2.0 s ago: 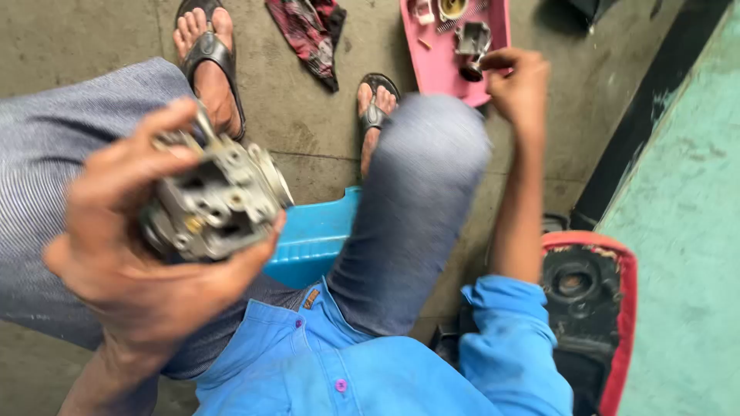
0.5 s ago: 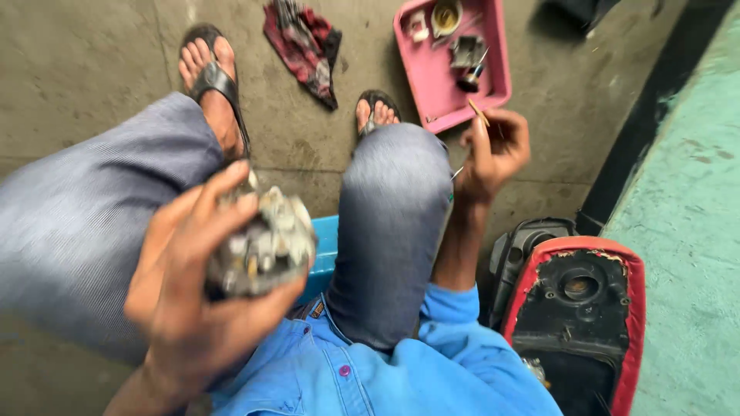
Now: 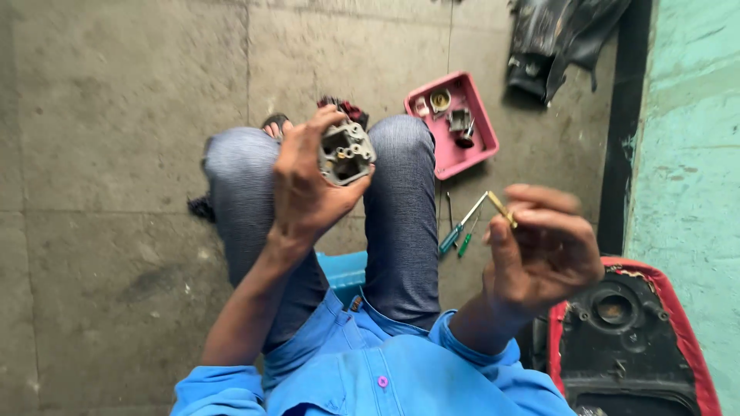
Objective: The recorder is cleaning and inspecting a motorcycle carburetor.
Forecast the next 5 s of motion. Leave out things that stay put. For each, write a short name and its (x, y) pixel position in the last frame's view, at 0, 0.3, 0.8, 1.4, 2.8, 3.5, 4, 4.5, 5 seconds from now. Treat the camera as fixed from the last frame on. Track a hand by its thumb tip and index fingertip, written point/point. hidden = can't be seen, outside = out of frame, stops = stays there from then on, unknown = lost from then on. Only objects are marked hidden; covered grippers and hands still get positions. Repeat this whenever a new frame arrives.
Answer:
metal carburetor body: (345, 154) (357, 173) (351, 174) (356, 172) (359, 173) (358, 176) stops
brass jet tube: (502, 209) (524, 353) outside outside (404, 385) (501, 316) (502, 308) (540, 325) (527, 346)
left hand: (366, 172)/(339, 117) (372, 189)/(350, 136) (367, 192)/(343, 137) (366, 187)/(350, 135) (367, 189)/(350, 128) (371, 197)/(351, 132) stops
right hand: (500, 216)/(529, 214) (511, 362)/(564, 365) outside outside (396, 395)/(450, 385) (548, 316)/(509, 301) (550, 304)/(511, 306) (556, 306)/(518, 305) (560, 342)/(524, 319)

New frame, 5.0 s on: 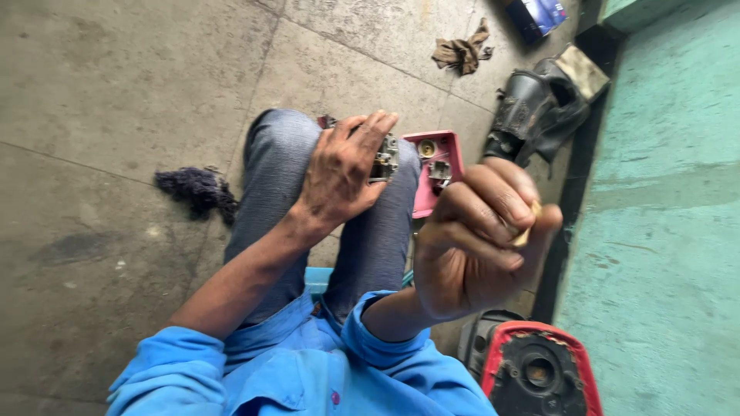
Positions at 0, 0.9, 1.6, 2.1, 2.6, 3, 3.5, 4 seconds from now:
metal carburetor body: (382, 157) (386, 155) (388, 144) (388, 145) (387, 147) (382, 148) (398, 162) hidden
brass jet tube: (526, 226) (522, 367) (491, 212) (485, 227) (522, 370) (504, 292) hidden hidden
left hand: (386, 181)/(392, 111) (390, 179)/(395, 108) (386, 166)/(397, 97) (389, 167)/(396, 100) (387, 170)/(396, 99) (386, 172)/(393, 99) (400, 180)/(393, 130) unknown
right hand: (550, 217)/(527, 209) (507, 358)/(504, 384) (491, 207)/(517, 227) (490, 220)/(514, 237) (510, 350)/(509, 379) (486, 301)/(510, 293) (291, 376)/(316, 374) (346, 327)/(339, 303)

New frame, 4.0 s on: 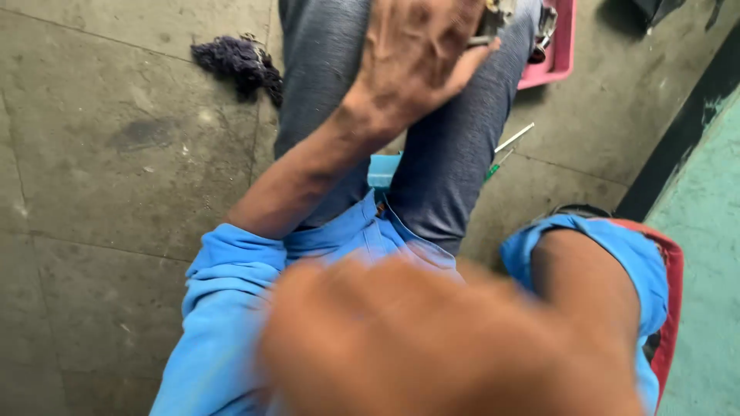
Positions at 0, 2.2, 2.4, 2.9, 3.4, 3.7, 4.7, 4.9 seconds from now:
brass jet tube: hidden (588, 322) (626, 337) (590, 207) (609, 307) (602, 327) (606, 301) (607, 304)
right hand: (399, 294)/(390, 263) (607, 329)/(604, 337) (616, 364)/(652, 364) (586, 220)/(643, 232) (611, 326)/(659, 325) (620, 336)/(625, 343) (591, 314)/(643, 323) (589, 319)/(646, 327)

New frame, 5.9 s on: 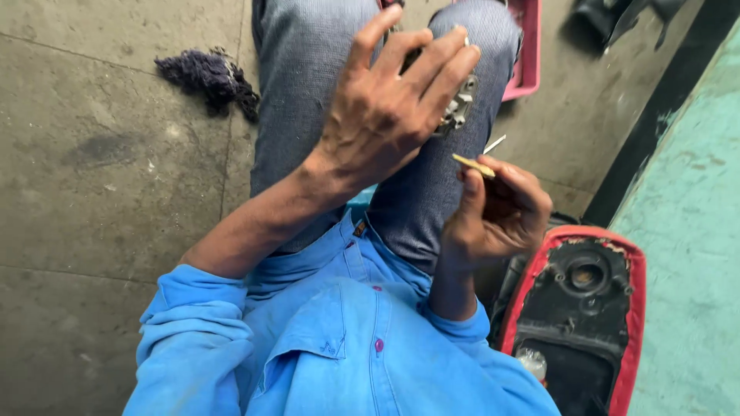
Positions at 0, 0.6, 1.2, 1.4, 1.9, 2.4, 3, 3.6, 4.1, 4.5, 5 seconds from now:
metal carburetor body: (449, 95) (421, 87) (412, 75) (408, 75) (397, 66) (396, 67) (391, 69) (393, 69) (393, 74) (392, 71) (424, 61)
brass jet tube: (474, 166) (462, 135) (443, 129) (442, 130) hidden hidden hidden (436, 128) (435, 129) (431, 126) (447, 136)
left hand: (434, 86)/(461, 46) (435, 98)/(456, 50) (429, 94)/(450, 51) (425, 96)/(444, 50) (415, 92)/(429, 46) (412, 88)/(426, 50) (405, 91)/(421, 51) (416, 104)/(427, 52) (417, 107)/(429, 52) (417, 102)/(432, 49) (441, 101)/(471, 67)
right hand: (479, 169)/(508, 172) (463, 144)/(484, 145) (443, 137)/(457, 128) (444, 131)/(455, 116) (428, 124)/(434, 112) (420, 118)/(434, 112) (424, 125)/(436, 114) (419, 124)/(443, 120) (420, 126)/(444, 121) (425, 125)/(444, 123) (492, 134)/(497, 117)

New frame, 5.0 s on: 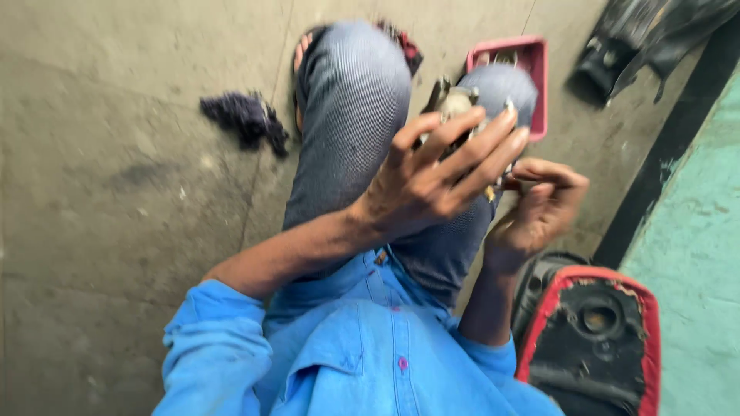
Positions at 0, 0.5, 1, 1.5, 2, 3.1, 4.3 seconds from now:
metal carburetor body: (472, 129) (533, 135) (526, 77) (494, 62) (486, 62) (477, 73) (467, 91)
brass jet tube: (490, 193) (521, 206) (503, 171) (490, 146) (491, 140) (483, 140) hidden
left hand: (484, 162)/(514, 138) (502, 207)/(507, 104) (509, 54)/(521, 36) (482, 58)/(468, 28) (480, 67)/(470, 43) (471, 80)/(444, 54) (467, 88)/(437, 61)
right hand: (526, 192)/(527, 175) (531, 184)/(584, 130) (525, 184)/(607, 152) (483, 155)/(499, 150) (489, 146)/(498, 144) (494, 137)/(474, 151) (487, 139)/(473, 150)

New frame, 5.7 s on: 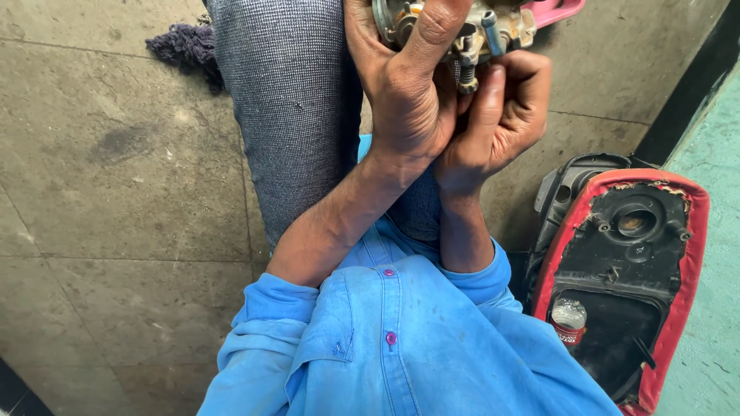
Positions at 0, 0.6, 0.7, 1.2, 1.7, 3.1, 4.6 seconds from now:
metal carburetor body: (457, 23) (456, 27) (455, 27) (454, 21) (449, 21) (452, 35) (470, 167)
teal-handled screwdriver: (551, 80) (551, 80) (551, 80) (551, 80) (551, 80) (551, 80) (625, 135)
left hand: (450, 12)/outside (446, 12)/outside (445, 11)/outside (453, 8)/outside (449, 13)/outside (438, 14)/(408, 6) (494, 186)/(448, 136)
right hand: (494, 74)/(492, 73) (495, 77)/(492, 71) (497, 77)/(494, 69) (496, 72)/(481, 84) (496, 79)/(483, 83) (491, 78)/(475, 83) (559, 173)/(570, 138)

